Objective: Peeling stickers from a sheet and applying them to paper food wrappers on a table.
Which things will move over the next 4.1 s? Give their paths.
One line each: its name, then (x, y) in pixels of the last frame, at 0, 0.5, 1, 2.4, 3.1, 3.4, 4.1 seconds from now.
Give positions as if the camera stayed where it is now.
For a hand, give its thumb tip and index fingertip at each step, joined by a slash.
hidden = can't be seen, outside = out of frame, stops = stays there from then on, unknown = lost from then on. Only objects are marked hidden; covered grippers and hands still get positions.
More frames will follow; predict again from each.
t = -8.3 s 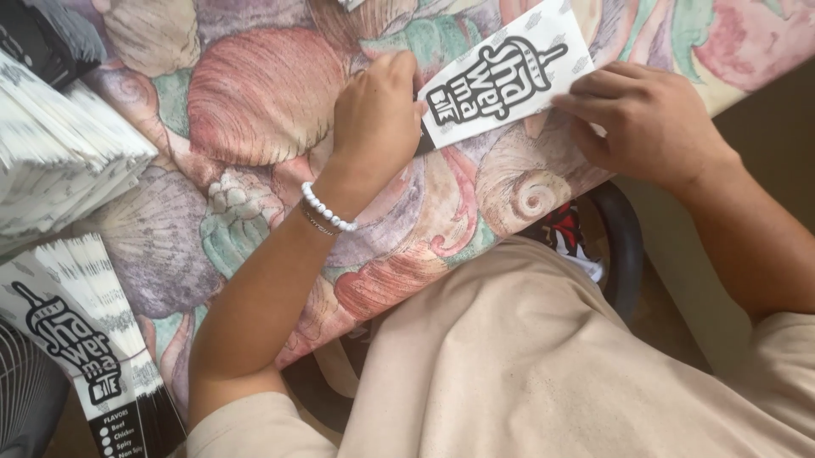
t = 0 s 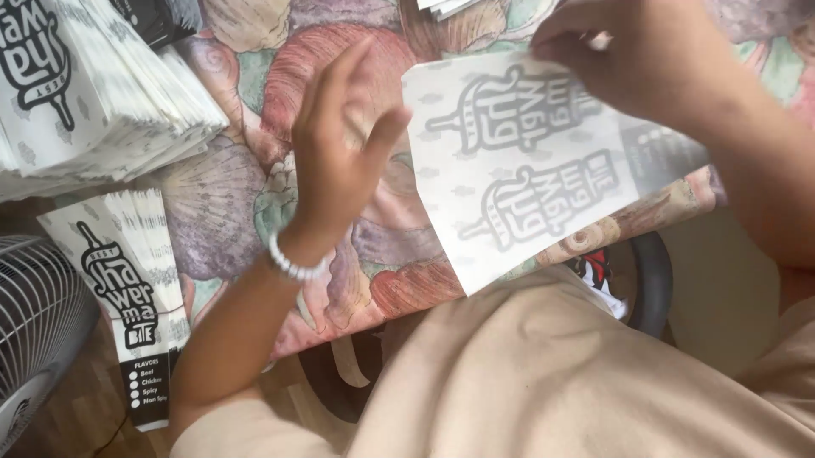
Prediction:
printed shawarma paper wrapper: (541, 155) (524, 155) (520, 157) (521, 157) (523, 160) (520, 160) (512, 153)
left hand: (408, 109)/(369, 42) (424, 72)/(432, 72) (420, 68)/(414, 92) (430, 118)/(458, 81) (432, 107)/(479, 82) (440, 116)/(488, 80) (452, 113)/(486, 72)
right hand: (551, 40)/(541, 49) (506, 66)/(506, 74) (528, 76)/(486, 70) (623, 55)/(572, 67) (596, 83)/(526, 78) (613, 81)/(568, 76) (529, 111)/(523, 91)

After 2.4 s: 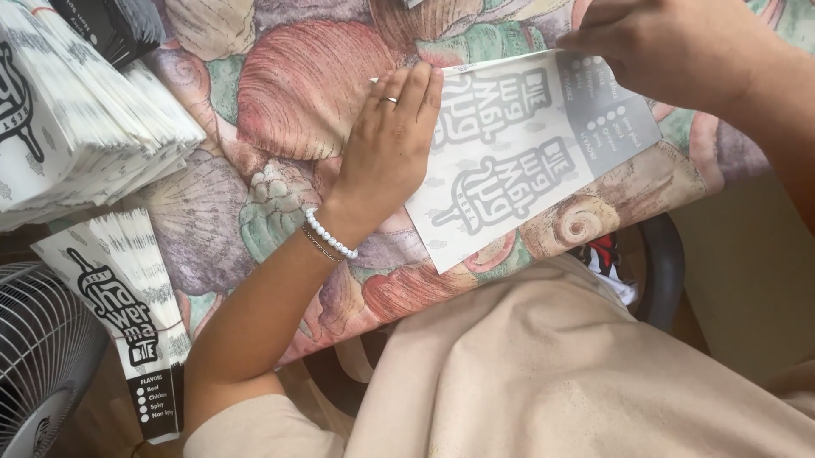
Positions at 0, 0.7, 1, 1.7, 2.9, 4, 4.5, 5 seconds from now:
printed shawarma paper wrapper: (512, 148) (513, 151) (511, 151) (502, 144) (514, 141) hidden hidden (524, 78)
left hand: (411, 115)/(438, 73) (413, 104)/(460, 72) (423, 112)/(469, 69) (435, 107)/(467, 60) (505, 83)/(509, 78) (401, 228)/(468, 147) (416, 70)/(417, 53) (407, 70)/(410, 63)
right hand: (617, 27)/(562, 45) (589, 62)/(512, 62) (608, 57)/(559, 56) (518, 97)/(511, 76) (655, 34)/outside unknown

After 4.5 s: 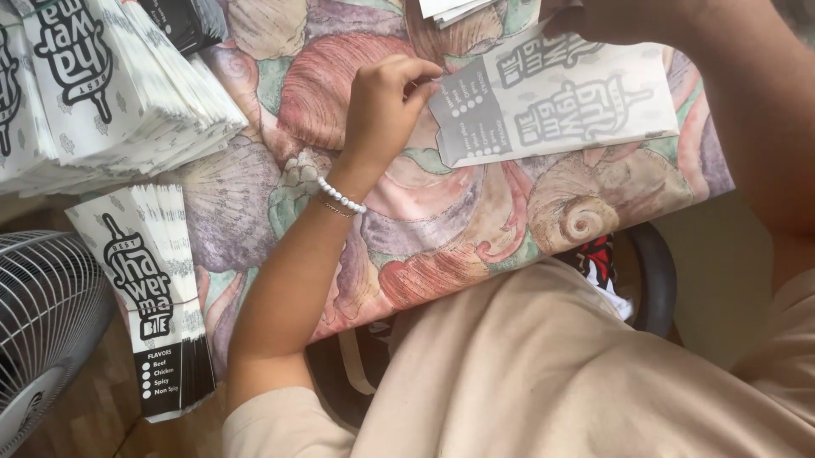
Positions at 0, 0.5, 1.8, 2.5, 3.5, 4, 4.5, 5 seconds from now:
printed shawarma paper wrapper: hidden (532, 99) (560, 108) (538, 116) (513, 114) (556, 100) (550, 113) (550, 115)
left hand: (441, 88)/(443, 74) (433, 88)/(437, 82) (455, 169)/(458, 148) (460, 170)/(458, 146) (454, 156)/(448, 155) (456, 161)/(453, 159) (451, 160)/(449, 160) (453, 177)/(473, 152)

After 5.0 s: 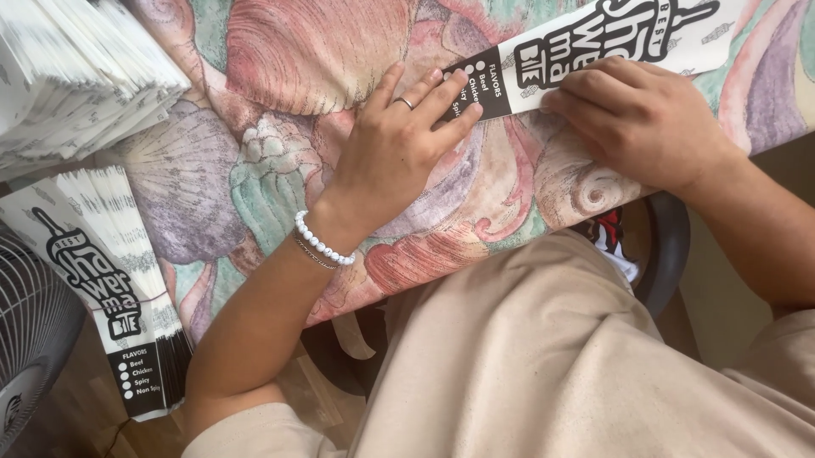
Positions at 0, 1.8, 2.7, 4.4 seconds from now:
left hand: (453, 139)/(478, 108) (450, 124)/(475, 122) (464, 128)/(527, 98) (463, 132)/(527, 101)
right hand: (561, 102)/(549, 96) (612, 85)/(600, 74) unknown

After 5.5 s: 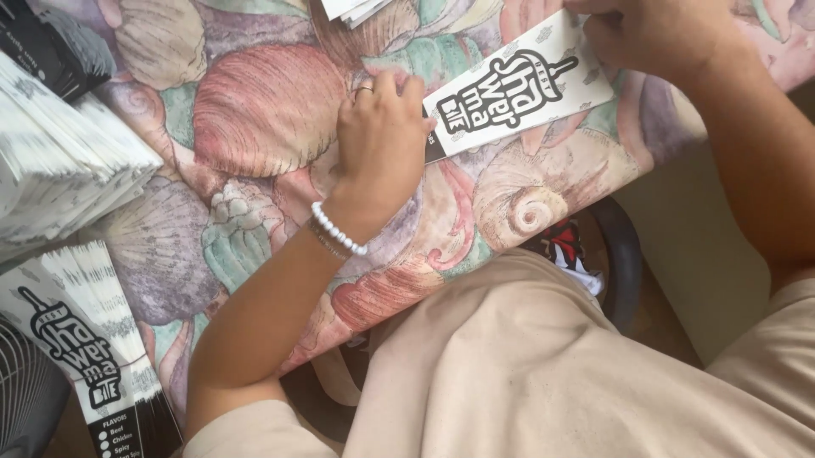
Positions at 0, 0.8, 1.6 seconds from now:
printed shawarma paper wrapper: (499, 97) (472, 21) (473, 92)
left hand: (433, 122)/(414, 101) (391, 17)/(374, 32) (446, 85)/(433, 93)
right hand: (608, 11)/(597, 39) (564, 14)/outside (501, 89)/(514, 91)

